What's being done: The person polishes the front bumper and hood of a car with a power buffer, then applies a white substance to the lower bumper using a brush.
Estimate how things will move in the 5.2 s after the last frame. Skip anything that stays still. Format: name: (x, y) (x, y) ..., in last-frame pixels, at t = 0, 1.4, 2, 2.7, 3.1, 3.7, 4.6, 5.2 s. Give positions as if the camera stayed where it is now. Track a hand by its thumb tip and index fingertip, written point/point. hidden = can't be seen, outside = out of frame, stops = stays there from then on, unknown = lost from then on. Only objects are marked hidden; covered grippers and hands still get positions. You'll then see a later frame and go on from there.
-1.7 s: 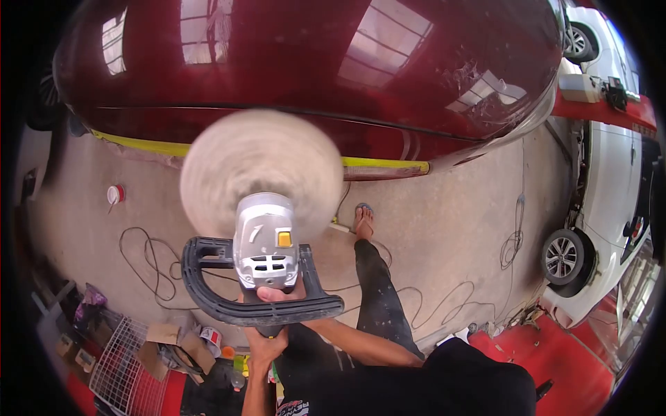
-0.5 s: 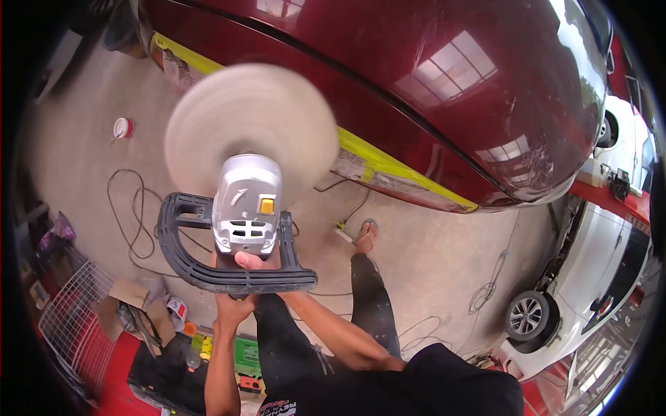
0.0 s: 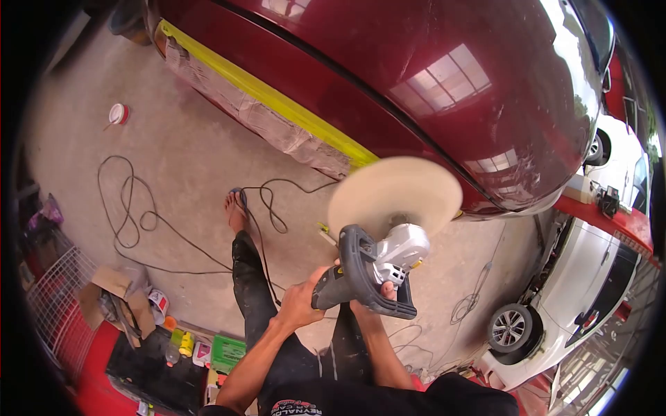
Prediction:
power buffer with round wool pad: (393, 250) (167, 106) (133, 70) (161, 100) (170, 107) (138, 105) (151, 129) (360, 235)
left hand: (321, 303)/(320, 266) (156, 230)/(138, 177) (130, 187)/(121, 147) (146, 206)/(136, 168) (149, 203)/(141, 167) (130, 199)/(128, 172) (149, 222)/(146, 203) (298, 293)/(299, 259)
right hand: (385, 282)/(361, 252) (135, 140)/(145, 128) (98, 107)/(109, 102) (110, 128)/(126, 122) (123, 137)/(138, 130) (99, 128)/(110, 121) (125, 156)/(140, 140) (349, 266)/(338, 245)

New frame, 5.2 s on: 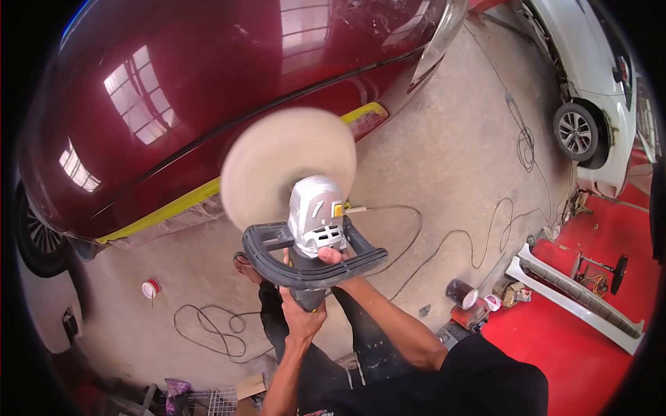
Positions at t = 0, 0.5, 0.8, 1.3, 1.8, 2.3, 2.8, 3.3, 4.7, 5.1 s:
power buffer with round wool pad: (314, 213) (393, 154) (287, 224) (162, 273) (337, 194) (177, 266) (361, 180) (166, 275) (88, 277) (92, 276)
left hand: (319, 295)/(290, 273) (358, 260)/(337, 212) (273, 317)/(243, 278) (208, 349)/(175, 326) (310, 310)/(278, 264) (225, 351)/(188, 326) (326, 301)/(299, 250) (206, 356)/(169, 326) (126, 323)/(109, 309) (132, 328)/(113, 311)
right hand: (317, 249)/(304, 238) (421, 174)/(367, 165) (278, 257)/(274, 241) (155, 309)/(163, 298) (346, 218)/(303, 217) (171, 306)/(181, 294) (366, 201)/(337, 202) (162, 306)/(167, 291) (87, 299)/(92, 292) (91, 303)/(94, 292)

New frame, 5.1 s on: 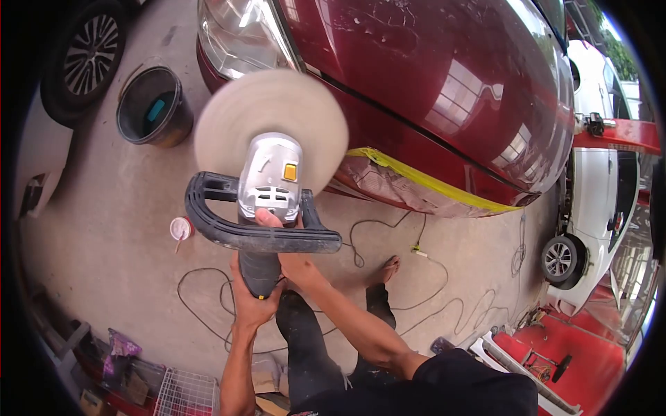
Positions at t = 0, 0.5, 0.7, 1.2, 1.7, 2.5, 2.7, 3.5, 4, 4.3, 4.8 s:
power buffer with round wool pad: (272, 175) (297, 185) (268, 182) (276, 204) (281, 222) (312, 213) (275, 215) (313, 209) (359, 209) (337, 202) (425, 229)
left hand: (278, 286)/(246, 246) (285, 288)/(260, 251) (274, 283)/(248, 254) (284, 285)/(264, 266) (297, 296)/(271, 272) (320, 299)/(294, 269) (306, 295)/(282, 269) (318, 296)/(294, 268) (339, 298)/(311, 264) (334, 304)/(302, 269) (384, 312)/(367, 274)
right hand: (261, 215)/(265, 201) (283, 218)/(281, 209) (264, 223)/(264, 208) (276, 237)/(273, 226) (275, 248)/(277, 237) (286, 244)/(290, 235) (265, 244)/(272, 237) (296, 241)/(297, 230) (349, 244)/(342, 231) (331, 242)/(325, 230) (424, 256)/(406, 243)

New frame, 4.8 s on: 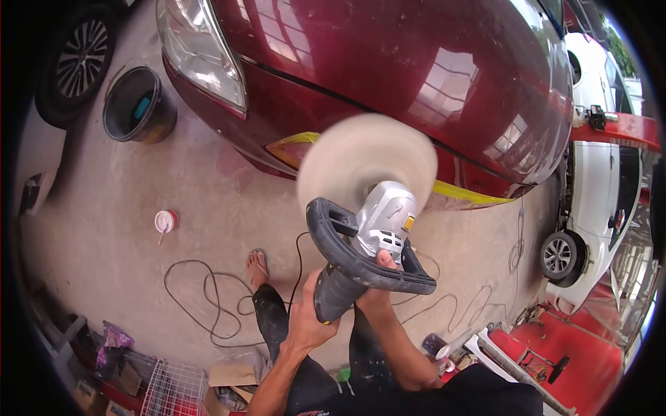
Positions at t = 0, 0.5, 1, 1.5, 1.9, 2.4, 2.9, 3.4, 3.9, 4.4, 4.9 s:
power buffer with round wool pad: (379, 222) (280, 194) (379, 226) (357, 220) (361, 221) (283, 221) (275, 223) (264, 213) (238, 173) (305, 194) (371, 216)
left hand: (335, 311)/(313, 268) (294, 304)/(261, 272) (347, 311)/(326, 276) (329, 300)/(308, 268) (334, 299)/(314, 266) (305, 301)/(278, 275) (310, 302)/(279, 277) (309, 293)/(275, 268) (294, 274)/(257, 244) (308, 295)/(270, 261) (340, 308)/(311, 271)
right hand: (371, 251)/(355, 236) (282, 239)/(278, 226) (371, 258)/(362, 243) (354, 255)/(342, 240) (352, 256)/(346, 238) (270, 255)/(274, 245) (276, 259)/(279, 248) (247, 251)/(259, 234) (222, 219)/(233, 202) (283, 234)/(283, 218) (367, 250)/(348, 237)

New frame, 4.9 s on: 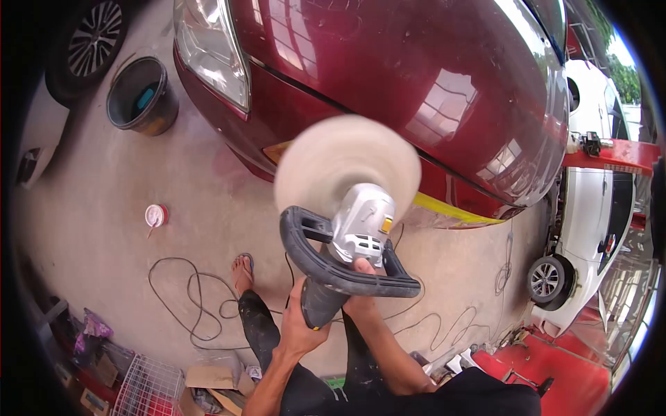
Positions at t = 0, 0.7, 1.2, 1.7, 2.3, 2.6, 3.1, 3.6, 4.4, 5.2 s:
power buffer with round wool pad: (360, 225) (347, 224) (324, 222) (426, 249) (500, 248) (489, 248) (480, 245) (500, 243) (490, 248) (449, 249)
left hand: (323, 314)/(297, 274) (335, 314)/(312, 282) (316, 320)/(289, 288) (403, 320)/(400, 292) (474, 292)/(483, 264) (464, 294)/(475, 264) (458, 296)/(472, 267) (473, 286)/(487, 257) (465, 298)/(474, 269) (419, 321)/(426, 292)
right hand: (354, 258)/(336, 245) (347, 264)/(344, 250) (344, 270)/(339, 255) (434, 276)/(422, 265) (503, 260)/(495, 253) (491, 263)/(480, 253) (481, 263)/(475, 253) (499, 255)/(493, 247) (489, 263)/(485, 257) (457, 283)/(452, 269)

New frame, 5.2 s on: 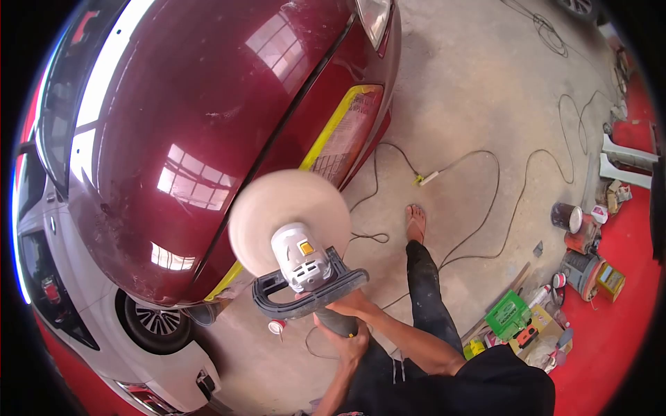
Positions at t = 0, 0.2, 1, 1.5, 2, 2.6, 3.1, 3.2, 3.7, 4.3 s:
power buffer with round wool pad: (300, 256) (341, 184) (342, 183) (395, 89) (353, 162) (362, 142) (391, 93) (396, 89) (296, 258) (347, 197)
left hand: (360, 319)/(319, 307) (391, 274)/(348, 252) (386, 265)/(347, 244) (411, 192)/(372, 158) (385, 247)/(344, 223) (383, 231)/(344, 202) (402, 197)/(367, 161) (403, 197)/(370, 159) (333, 315)/(304, 303) (377, 280)/(343, 258)
right hand: (307, 300)/(308, 278) (343, 227)/(344, 208) (349, 221)/(346, 206) (404, 114)/(383, 113) (357, 198)/(357, 177) (365, 179)/(357, 170) (401, 120)/(377, 121) (409, 112)/(381, 113) (297, 300)/(300, 278) (345, 236)/(355, 213)

